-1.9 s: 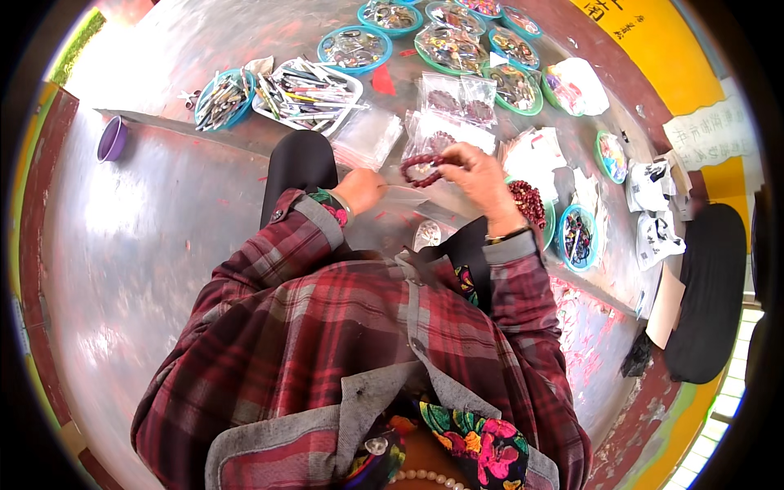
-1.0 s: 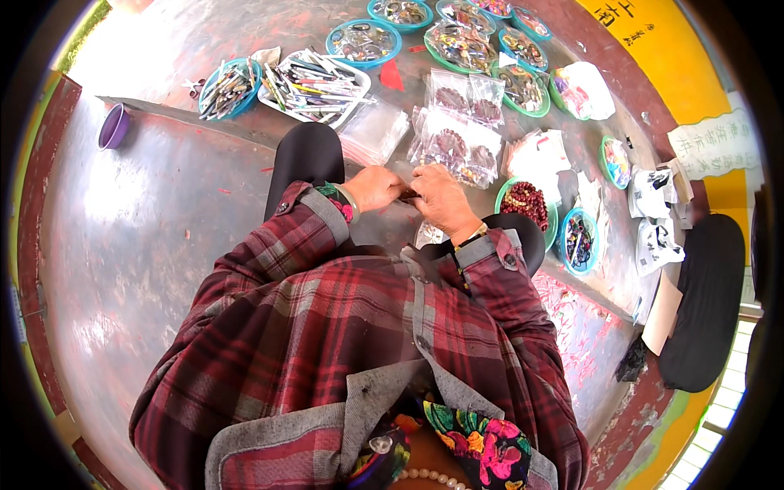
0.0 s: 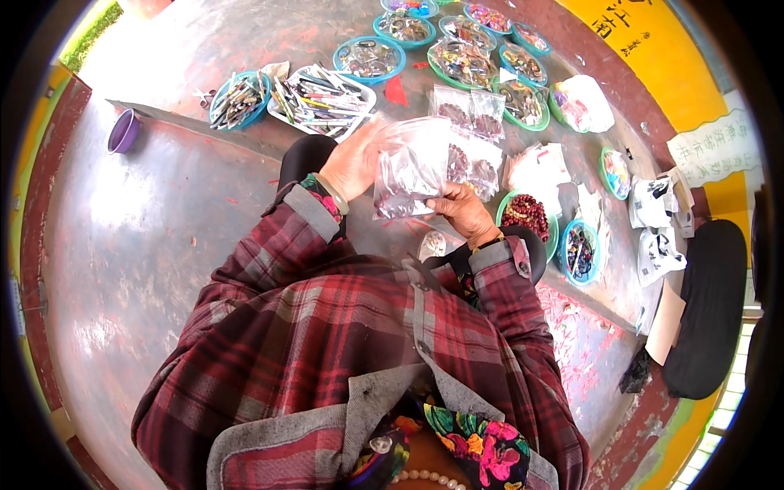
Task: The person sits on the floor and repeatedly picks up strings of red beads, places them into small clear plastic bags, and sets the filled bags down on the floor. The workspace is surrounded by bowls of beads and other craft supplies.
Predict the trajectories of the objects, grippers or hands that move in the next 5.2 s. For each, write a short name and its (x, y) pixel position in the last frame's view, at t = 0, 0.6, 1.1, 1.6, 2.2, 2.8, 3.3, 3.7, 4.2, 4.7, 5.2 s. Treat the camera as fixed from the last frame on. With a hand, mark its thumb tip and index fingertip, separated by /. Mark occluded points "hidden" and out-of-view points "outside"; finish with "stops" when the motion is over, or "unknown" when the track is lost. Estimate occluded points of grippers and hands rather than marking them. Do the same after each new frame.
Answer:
dark red bead bracelet: (404, 206) (410, 196) (410, 211) (437, 179) (448, 110) (452, 115) (446, 120) (451, 114) stops
small clear plastic bag: (410, 169) (410, 174) (409, 191) (437, 169) (447, 99) (450, 106) stops
left hand: (378, 116)/(404, 120) (398, 187)/(408, 181) (397, 197)/(407, 194) (393, 197)/(399, 199) (392, 205)/(398, 209) (393, 203)/(399, 208) (388, 205)/(394, 210) (395, 203)/(398, 216) (406, 207)/(404, 221) (413, 210)/(408, 223) (414, 213)/(409, 225)
right hand: (429, 203)/(421, 188) (434, 188)/(429, 189) (425, 198)/(419, 193) (450, 169)/(446, 167) (459, 103)/(459, 103) (466, 111)/(473, 106) (439, 112)/(447, 108) (502, 55)/(490, 71) unknown

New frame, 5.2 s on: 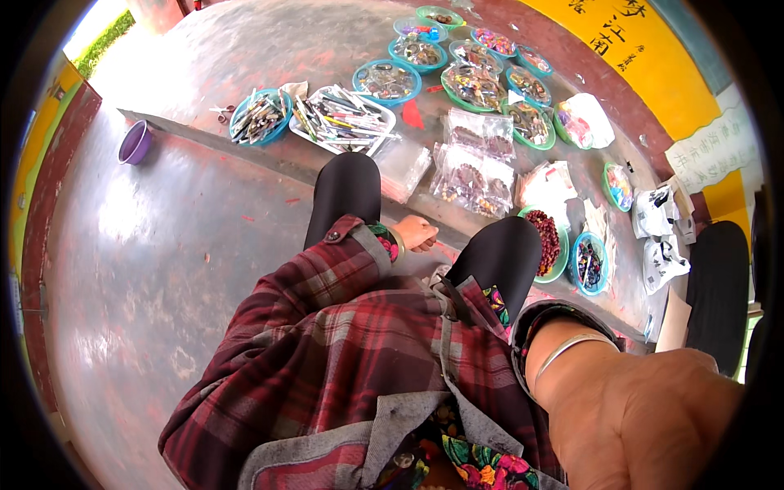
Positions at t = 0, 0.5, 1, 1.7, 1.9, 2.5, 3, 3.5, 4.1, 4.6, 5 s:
small clear plastic bag: hidden hidden hidden hidden hidden hidden (397, 163) (398, 165) (411, 164) (418, 214) (425, 220)
left hand: (437, 229)/(433, 241) (438, 231)/(433, 243) (437, 230)/(432, 242) (408, 218)/(407, 225) (393, 205)/(391, 208) (400, 192)/(393, 186) (394, 192)/(393, 187) (399, 188)/(401, 185) (415, 151)/(413, 150) (425, 189)/(420, 196) (433, 193)/(425, 200)

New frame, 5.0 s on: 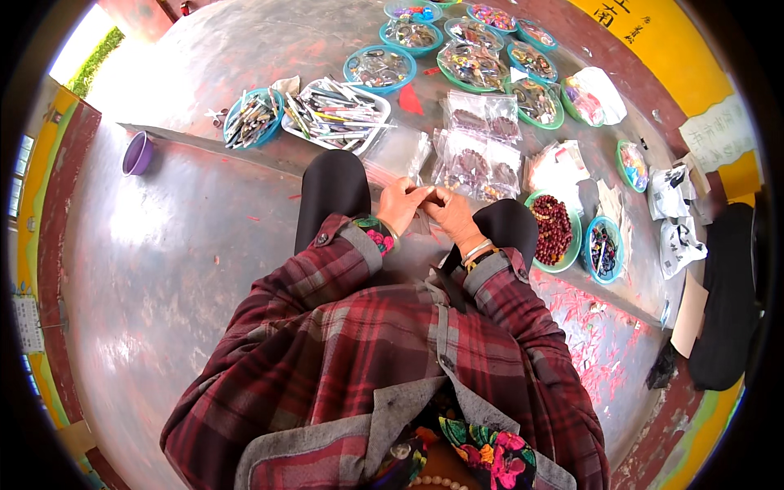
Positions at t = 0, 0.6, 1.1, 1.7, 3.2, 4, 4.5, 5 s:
dark red bead bracelet: hidden hidden hidden hidden (543, 223) (450, 189) (451, 209) (430, 217)
small clear plastic bag: (423, 214) (423, 200) (428, 215) (423, 201) (426, 203) (438, 213) (438, 229) (430, 236)
left hand: (429, 187)/(421, 194) (419, 189)/(412, 186) (423, 203)/(414, 205) (406, 191)/(402, 192) (411, 198)/(403, 203) (418, 204)/(411, 207) (422, 204)/(420, 205) (426, 210)/(423, 212)
right hand: (420, 203)/(422, 200) (437, 195)/(437, 198) (438, 202)/(439, 199) (448, 202)/(444, 199) (551, 224)/(552, 223) (471, 191)/(467, 177) (467, 213)/(460, 201) (441, 215)/(439, 208)

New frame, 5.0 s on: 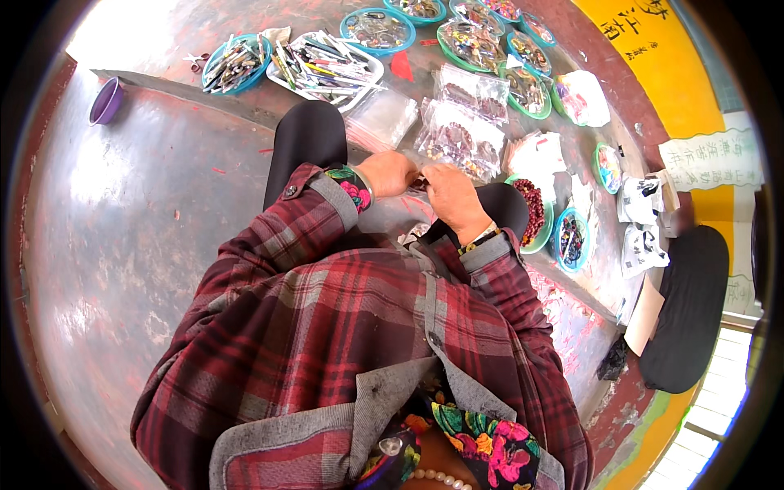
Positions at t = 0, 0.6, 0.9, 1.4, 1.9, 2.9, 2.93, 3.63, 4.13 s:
dark red bead bracelet: (419, 183) (413, 205) (396, 201) (412, 190) (415, 185) (452, 164) (461, 160) (456, 142) (456, 139)
small clear plastic bag: (414, 202) (412, 196) (401, 179) (421, 167) (413, 162) (442, 146) (451, 141) (453, 133) (454, 131)
left hand: (414, 175)/(410, 177) (423, 164)/(423, 179) (400, 118)/(415, 129) (401, 169)/(408, 173) (405, 172)/(415, 172) (407, 170)/(410, 175) (406, 170)/(409, 176) (410, 175)/(413, 182) (408, 176)/(410, 183)
right hand: (431, 181)/(429, 175) (438, 210)/(430, 178) (426, 200)/(412, 190) (434, 186)/(428, 177) (441, 182)/(436, 174) (470, 156)/(460, 151) (474, 153)/(464, 147) (468, 137)/(463, 136) (465, 146)/(462, 151)

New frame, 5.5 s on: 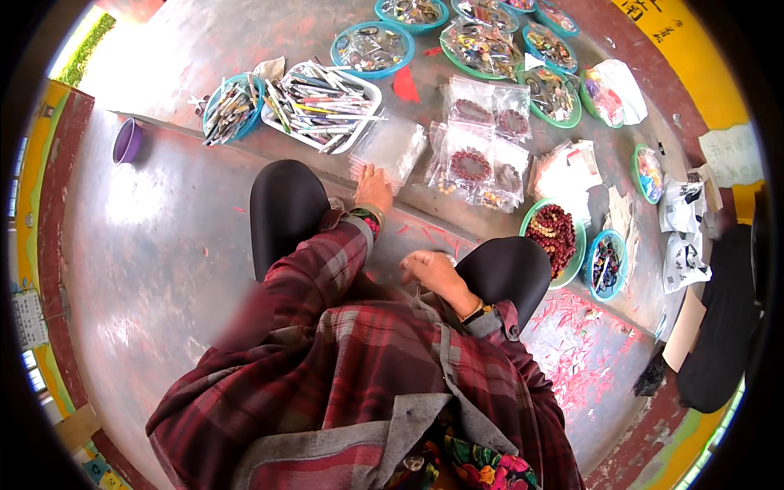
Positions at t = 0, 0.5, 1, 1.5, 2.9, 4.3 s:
small clear plastic bag: (391, 148) (391, 150) (395, 149) (394, 134) (416, 230) (409, 239)
left hand: (386, 183)/(379, 169) (385, 181)/(382, 174) (388, 187)/(388, 180) (396, 145)/(393, 142) (412, 234)/(413, 232) (408, 230)/(412, 231)
right hand: (406, 262)/(403, 270) (406, 262)/(403, 271) (405, 259)/(402, 270) (405, 260)/(401, 268) (418, 233)/(423, 232) (418, 233)/(413, 236)

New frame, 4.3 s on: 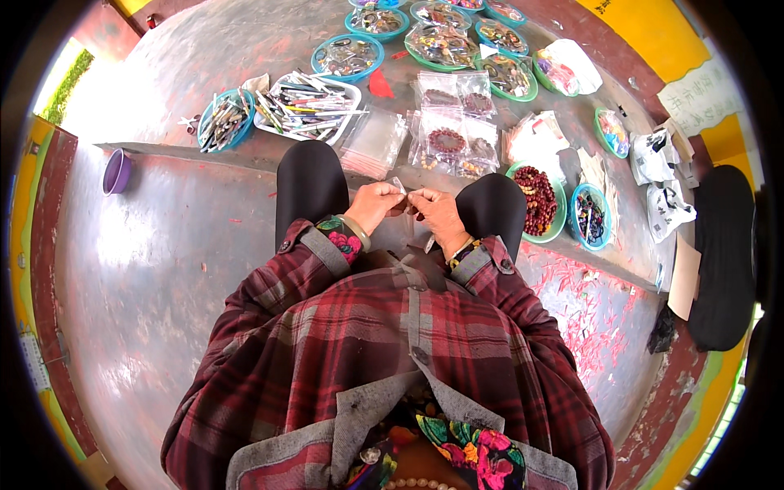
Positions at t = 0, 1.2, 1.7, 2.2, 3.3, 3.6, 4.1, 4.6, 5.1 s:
left hand: (401, 194)/(405, 196) (402, 198)/(397, 199) (401, 198)/(401, 198) (406, 196)/(401, 198) (399, 189)/(402, 180) (381, 191)/(388, 176) (377, 190)/(382, 183) (380, 196)/(388, 196) (386, 199)/(391, 195)
right hand: (411, 195)/(406, 200) (409, 195)/(402, 202) (411, 197)/(406, 202) (408, 201)/(407, 204) (410, 210)/(414, 198) (427, 203)/(425, 194) (421, 205)/(418, 195) (404, 215)/(397, 200) (400, 245)/(399, 242)

